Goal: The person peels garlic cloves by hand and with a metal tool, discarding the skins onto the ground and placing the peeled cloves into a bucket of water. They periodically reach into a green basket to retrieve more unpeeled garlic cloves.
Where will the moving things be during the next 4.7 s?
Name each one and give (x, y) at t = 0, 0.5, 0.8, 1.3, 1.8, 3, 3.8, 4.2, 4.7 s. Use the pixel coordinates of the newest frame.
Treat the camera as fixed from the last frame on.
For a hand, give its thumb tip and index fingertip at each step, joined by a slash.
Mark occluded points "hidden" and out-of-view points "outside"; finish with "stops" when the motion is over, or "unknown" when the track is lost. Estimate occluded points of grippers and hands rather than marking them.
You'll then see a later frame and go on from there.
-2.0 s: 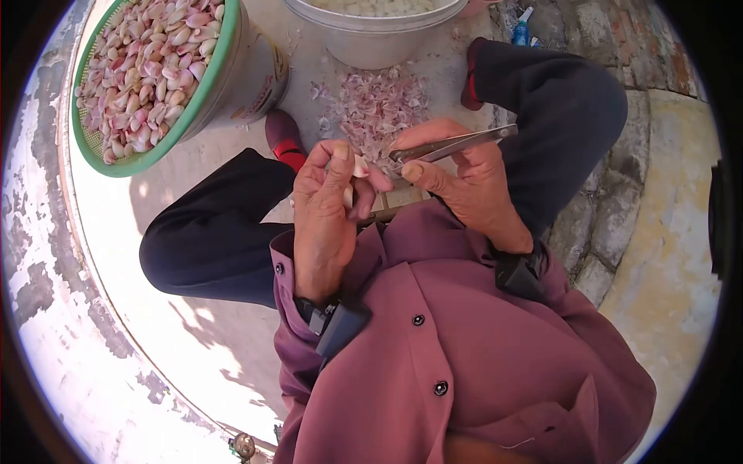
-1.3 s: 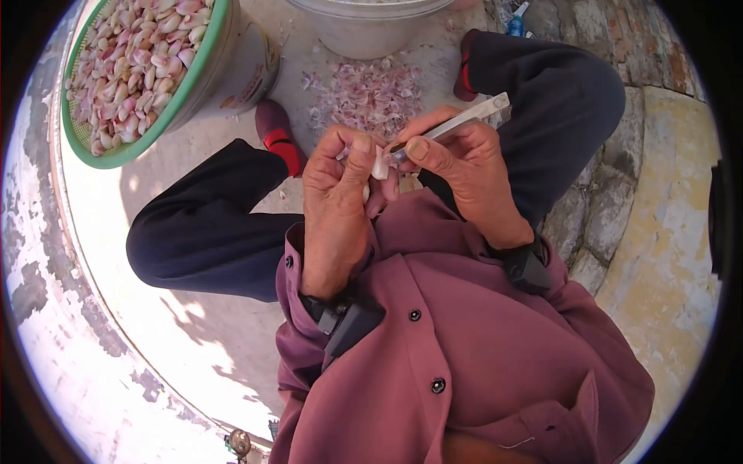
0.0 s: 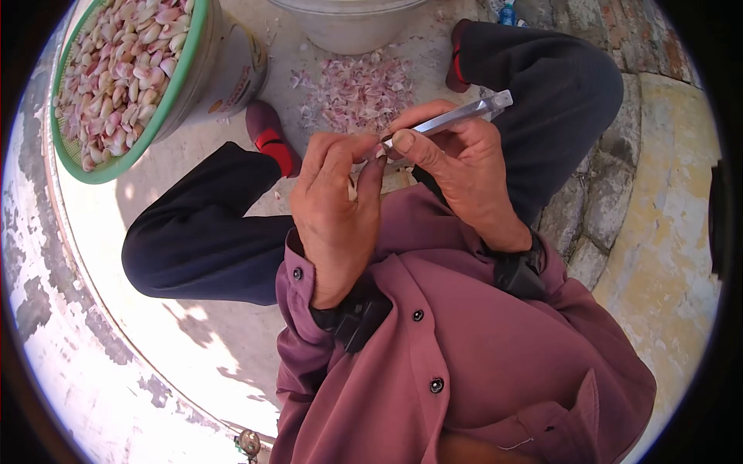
metal nail clipper: (446, 121) (451, 124) (452, 122) (450, 117) (423, 153) (446, 120) (460, 133) (469, 105) (464, 109)
small garlic clove: (381, 151) (361, 146) (371, 151) (373, 145) (349, 141) hidden hidden hidden hidden
garlic clove: (334, 183) (328, 183) (334, 185) hidden hidden (349, 130) (380, 147) (386, 144) (379, 142)
left hand: (373, 158)/(371, 142) (363, 150)/(354, 137) (378, 158)/(364, 144) (354, 152)/(363, 131) (322, 126)/(355, 128) (339, 136)/(343, 111) (379, 142)/(383, 129) (375, 148)/(379, 133) (400, 159)/(376, 112)
right hand: (400, 142)/(395, 130) (414, 145)/(403, 128) (419, 141)/(405, 127) (422, 129)/(406, 123) (409, 195)/(392, 183) (393, 150)/(389, 116) (404, 145)/(403, 124) (429, 123)/(419, 107) (434, 123)/(418, 112)

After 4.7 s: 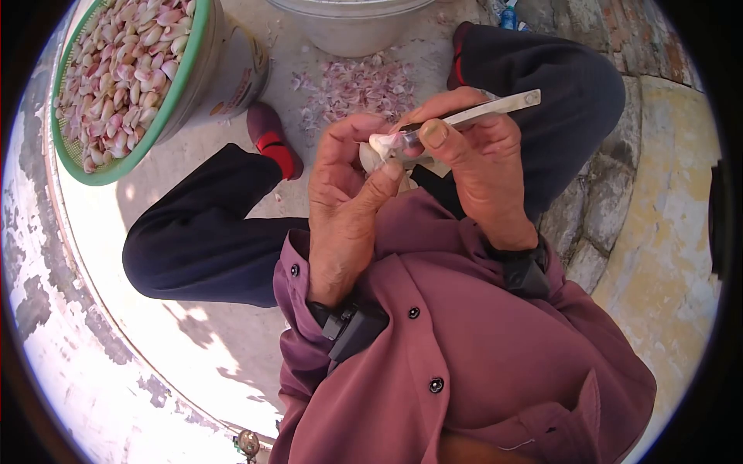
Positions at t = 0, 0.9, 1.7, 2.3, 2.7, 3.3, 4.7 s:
metal nail clipper: (467, 117) (461, 147) (488, 91) (448, 108) (434, 126) (408, 181) (440, 123)
garlic clove: (382, 148) (377, 168) hidden hidden hidden hidden hidden
garlic clove: hidden hidden hidden (306, 25) (330, 153) (344, 150) (366, 152)
left hand: (402, 166)/(378, 118) (345, 143)/(370, 157) (344, 120)/(359, 125) (294, 2)/outside (301, 136)/(337, 125) (322, 131)/(366, 118) (364, 164)/(357, 140)
right hand: (437, 132)/(421, 120) (408, 175)/(407, 149) (483, 89)/(457, 88) (427, 125)/(410, 124) (387, 146)/(381, 113) (365, 187)/(367, 160) (400, 150)/(390, 127)

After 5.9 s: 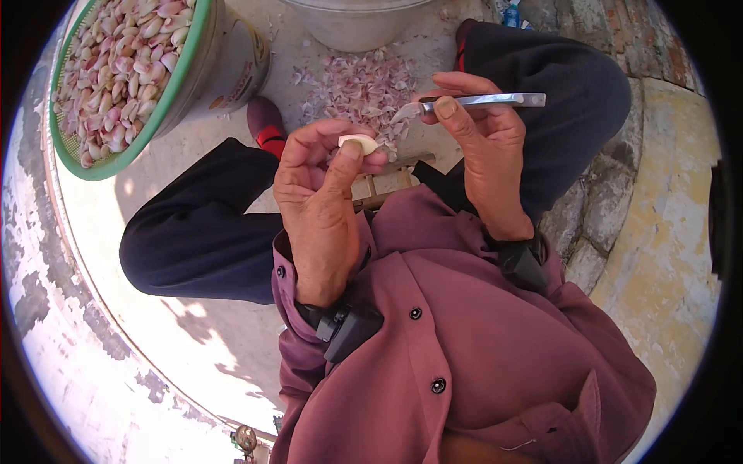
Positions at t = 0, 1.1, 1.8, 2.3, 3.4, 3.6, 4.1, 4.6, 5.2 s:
metal nail clipper: (478, 102) (466, 115) (425, 102) (407, 101) (425, 90) (471, 88) (482, 137) (483, 107) (478, 151)
garlic clove: (360, 144) (394, 149) hidden hidden hidden hidden hidden hidden hidden
slim garlic clove: hidden hidden hidden hidden (189, 50) (347, 107) (378, 149) (363, 159) (376, 168)
plump garlic clove: hidden hidden hidden hidden (139, 88) (285, 121) (319, 155) (316, 168) (332, 165)
left hand: (354, 142)/(347, 127) (390, 148)/(390, 125) unknown
right hand: (443, 104)/(436, 81) (437, 126)/(423, 116) (396, 117)/(392, 112) (379, 117)/(378, 117) (386, 115)/(381, 102) (406, 119)/(397, 85) (415, 164)/(414, 132) (439, 116)/(432, 96) (420, 195)/(413, 147)

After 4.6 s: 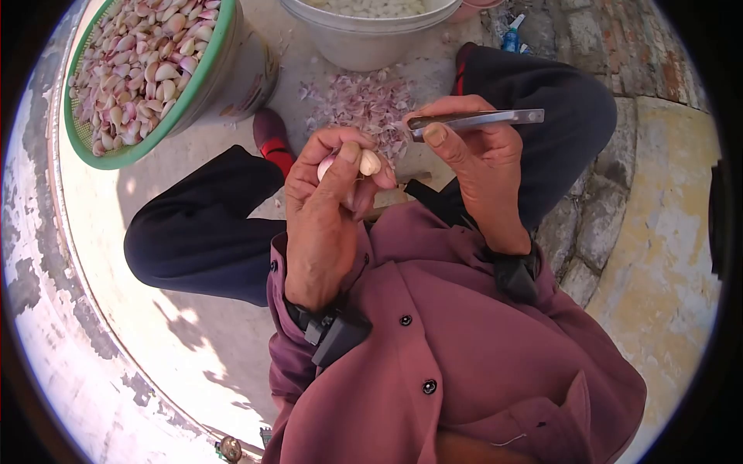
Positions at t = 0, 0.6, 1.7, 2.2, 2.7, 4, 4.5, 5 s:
metal nail clipper: (474, 121) (467, 157) (467, 142) (473, 121) (466, 134) (470, 123) (435, 125) (434, 123)
slim garlic clove: (368, 162) (379, 171) (387, 153) (379, 153) (397, 161) (374, 152) hidden hidden
plump garlic clove: (326, 168) (340, 166) (339, 170) (339, 178) (354, 182) (338, 174) hidden outside
left hand: (348, 141)/(364, 143) (357, 140)/(368, 161) (362, 153)/(369, 150) (381, 158)/(375, 145) (401, 169)/(382, 154) (372, 150)/(369, 137) unknown
right hand: (435, 128)/(429, 111) (417, 193)/(411, 153) (425, 155)/(421, 136) (438, 125)/(434, 112) (435, 148)/(425, 137) (474, 127)/(454, 131) (404, 136)/(398, 134) (405, 134)/(401, 131)

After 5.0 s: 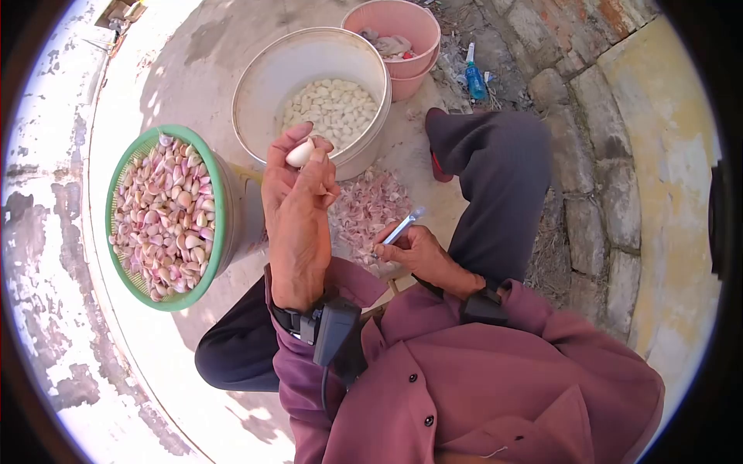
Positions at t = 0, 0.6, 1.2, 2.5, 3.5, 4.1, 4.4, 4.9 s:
metal nail clipper: (399, 229) (369, 266) (391, 264) (398, 235) (389, 251) (392, 253) (383, 258) (402, 231)
plump garlic clove: (301, 153) (342, 284) hidden (328, 292) (344, 283) (357, 281) (358, 286) (372, 266)
left hand: (318, 148)/(312, 130) (355, 291)/(336, 294) (365, 293)/(350, 294) (321, 301)/(335, 273) (352, 286)/(343, 269) (360, 289)/(349, 269) (360, 292)/(353, 273) (327, 302)/(345, 291)
right hand: (378, 248)/(376, 244) (348, 297)/(344, 280) (362, 292)/(362, 283) (379, 268)/(379, 258) (373, 266)/(366, 266) (370, 276)/(365, 270) (384, 257)/(369, 264) (391, 236)/(382, 233)

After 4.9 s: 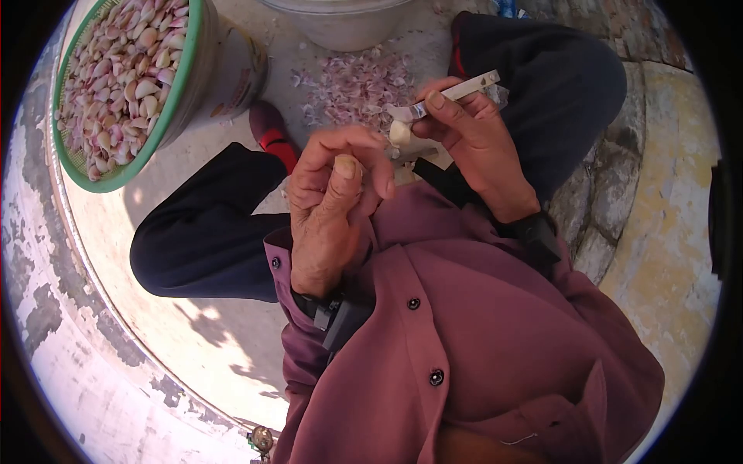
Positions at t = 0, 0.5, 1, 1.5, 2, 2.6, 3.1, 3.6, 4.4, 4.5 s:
metal nail clipper: (455, 94) (441, 103) (467, 100) (455, 107) (438, 115) (451, 102) (431, 106) (443, 105) (433, 112) (427, 111)
plump garlic clove: (399, 131) (371, 157) (347, 148) (376, 147) outside hidden hidden hidden hidden hidden
pinkish garlic clove: hidden hidden hidden hidden hidden (335, 90) (357, 136) (359, 148) (376, 162) (374, 156)
left hand: (339, 162)/(369, 150) (358, 140)/(366, 124) (367, 152)/(371, 137) (389, 152)/(390, 147) outside (314, 85)/(323, 56) (376, 146)/(340, 102) (376, 157)/(346, 129) (378, 170)/(361, 141) (346, 168)/(357, 132)
right hand: (438, 96)/(425, 90) (436, 109)/(408, 112) (476, 95)/(440, 97) (414, 134)/(406, 115) (402, 133)/(400, 129) (404, 123)/(401, 109) (384, 133)/(379, 108) (406, 128)/(394, 111) (419, 120)/(398, 120) (424, 114)/(400, 116)

